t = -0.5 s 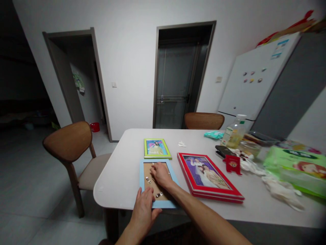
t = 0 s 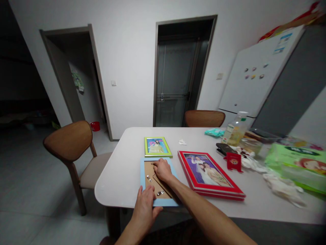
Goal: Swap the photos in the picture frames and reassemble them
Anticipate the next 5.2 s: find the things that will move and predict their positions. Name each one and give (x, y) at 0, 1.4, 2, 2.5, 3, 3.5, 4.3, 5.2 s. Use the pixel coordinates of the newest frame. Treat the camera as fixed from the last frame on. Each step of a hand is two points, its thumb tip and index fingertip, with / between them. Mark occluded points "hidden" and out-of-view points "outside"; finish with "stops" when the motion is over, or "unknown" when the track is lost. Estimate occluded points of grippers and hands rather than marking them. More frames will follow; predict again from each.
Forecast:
light blue picture frame: (159, 182) (162, 181) (164, 175) (162, 181) stops
brown backing board with stand: (158, 180) (125, 181) (121, 184) stops
pink photo with cream backing sheet: hidden (160, 179) (159, 168) (136, 176) (138, 179) (145, 167) (161, 178) (158, 178)
left hand: (158, 209)/(158, 192) (118, 179)/(118, 176) (169, 189)/(167, 169) (125, 182)/(124, 174) (132, 190)/(130, 179) (139, 170)/(140, 162) (157, 201)/(158, 187) (164, 206)/(160, 186)
right hand: (154, 166)/(155, 165) (174, 177)/(173, 168) (169, 166)/(173, 154) (174, 174)/(174, 170) (155, 176)/(156, 165) (157, 165)/(157, 160) (164, 168)/(165, 164) (163, 180)/(162, 172)

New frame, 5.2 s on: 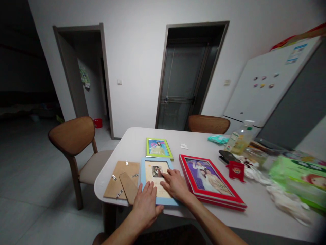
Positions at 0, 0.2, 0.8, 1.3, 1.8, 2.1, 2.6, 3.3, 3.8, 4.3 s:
brown backing board with stand: (123, 180) (123, 180) (127, 177) (160, 179) stops
pink photo with cream backing sheet: (159, 179) (208, 171) stops
left hand: (163, 208)/(159, 188) (145, 204)/(143, 183) (122, 196)/(124, 181) (157, 197)/(157, 187) (158, 208)/(156, 196) (159, 207)/(156, 194) (157, 207)/(155, 192) (157, 207)/(157, 188) (157, 209)/(155, 192) (157, 207)/(155, 187)
right hand: (163, 182)/(162, 173) (155, 181)/(155, 174) (137, 191)/(132, 178) (171, 192)/(165, 183) (169, 180)/(165, 179) (170, 177)/(170, 179) (166, 192)/(160, 191) (153, 181)/(150, 181) (154, 173)/(150, 171) (154, 162)/(156, 165)

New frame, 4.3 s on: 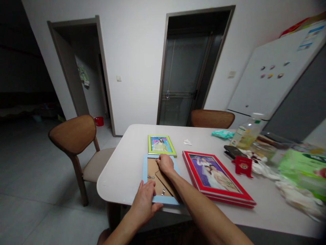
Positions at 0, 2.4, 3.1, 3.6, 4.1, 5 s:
light blue picture frame: (161, 178) (214, 170) stops
lime green picture frame: (161, 146) hidden (166, 172) (153, 166) (158, 177) (160, 177)
brown backing board with stand: hidden hidden hidden (155, 168) (160, 176) (160, 176)
photo of woman in yellow dress with cream backing sheet: (161, 145) hidden (165, 171) hidden hidden hidden
right hand: (157, 160)/(159, 162) (188, 172)/(185, 164) (186, 180)/(180, 172) (160, 169)/(158, 161) (163, 186)/(158, 180) (149, 177)/(147, 177)

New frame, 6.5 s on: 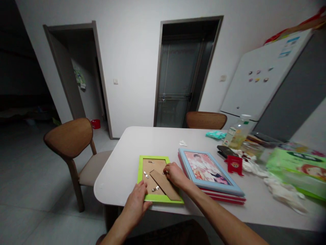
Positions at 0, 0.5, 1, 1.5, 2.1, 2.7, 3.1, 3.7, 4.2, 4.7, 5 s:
brown backing board with stand: (157, 177) (157, 177) (158, 175) (147, 170) (123, 174) (118, 176) stops
photo of woman in yellow dress with cream backing sheet: hidden hidden hidden hidden (158, 174) (151, 169) (140, 164) (143, 153) (144, 162) (153, 164) (148, 171)
left hand: (147, 203)/(149, 185) (148, 202)/(148, 184) (149, 199)/(151, 185) (138, 174)/(138, 168) (113, 175)/(114, 169) (163, 184)/(161, 168) (135, 168)/(136, 159) (130, 162)/(128, 158) (134, 169)/(130, 166) (143, 170)/(142, 167) (142, 168)/(142, 165)
right hand: (169, 174)/(164, 175) (166, 169)/(164, 170) (161, 179)/(161, 177) (152, 174)/(151, 169) (173, 175)/(172, 164) (165, 165)/(171, 154) (170, 169)/(171, 161) (158, 170)/(154, 170) (157, 165)/(159, 156) (162, 163)/(158, 162) (157, 173)/(152, 175)

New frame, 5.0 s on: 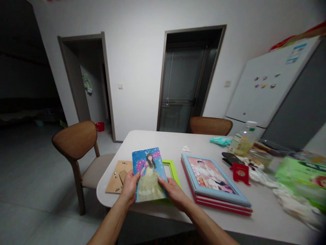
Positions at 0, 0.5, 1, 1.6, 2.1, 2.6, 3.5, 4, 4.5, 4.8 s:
brown backing board with stand: (121, 177) (121, 177) (121, 177) (121, 177) (121, 177) (121, 177) (145, 168) (160, 177) stops
photo of woman in yellow dress with cream backing sheet: (150, 175) (155, 171) (169, 179) (166, 177) (162, 178) (160, 180) (162, 181) hidden hidden hidden
left hand: (144, 171)/(144, 168) (148, 174)/(149, 171) (159, 182)/(159, 180) (152, 188)/(151, 180) (155, 197)/(155, 189) (135, 194)/(134, 181) (141, 184)/(140, 170) (157, 202)/(157, 189) (156, 200)/(156, 186) (155, 200)/(155, 187)
right hand: (159, 177)/(154, 179) (163, 173)/(161, 172) (161, 169)/(155, 169) (171, 169)/(171, 166) (166, 170)/(168, 170) (157, 172)/(159, 168) (158, 177)/(154, 169) (169, 189)/(164, 184) (161, 194)/(157, 191) (164, 194)/(159, 188)

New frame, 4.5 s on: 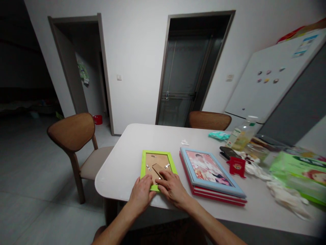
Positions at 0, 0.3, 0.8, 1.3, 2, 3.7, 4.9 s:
light blue picture frame: (209, 170) (209, 170) (209, 170) (209, 170) (209, 170) (209, 170) (196, 176)
lime green picture frame: (159, 171) (159, 172) (159, 172) (158, 172) (158, 173) (191, 156) (203, 159)
brown backing board with stand: (158, 170) (158, 170) (158, 170) (158, 170) (158, 170) (174, 152) hidden
stack of red picture frames: (214, 194) (214, 194) (214, 194) (214, 194) (214, 194) (214, 194) (196, 183)
left hand: (154, 191)/(154, 178) (153, 192)/(154, 179) (152, 193)/(152, 179) (151, 194)/(152, 179) (152, 195)/(152, 180) (187, 169)/(178, 161) (184, 179)/(178, 161)
right hand: (159, 186)/(155, 183) (162, 185)/(157, 180) (168, 169)/(167, 172) (152, 170)/(150, 171) (151, 166)/(149, 165) (183, 164)/(177, 159) (214, 170)/(206, 166)

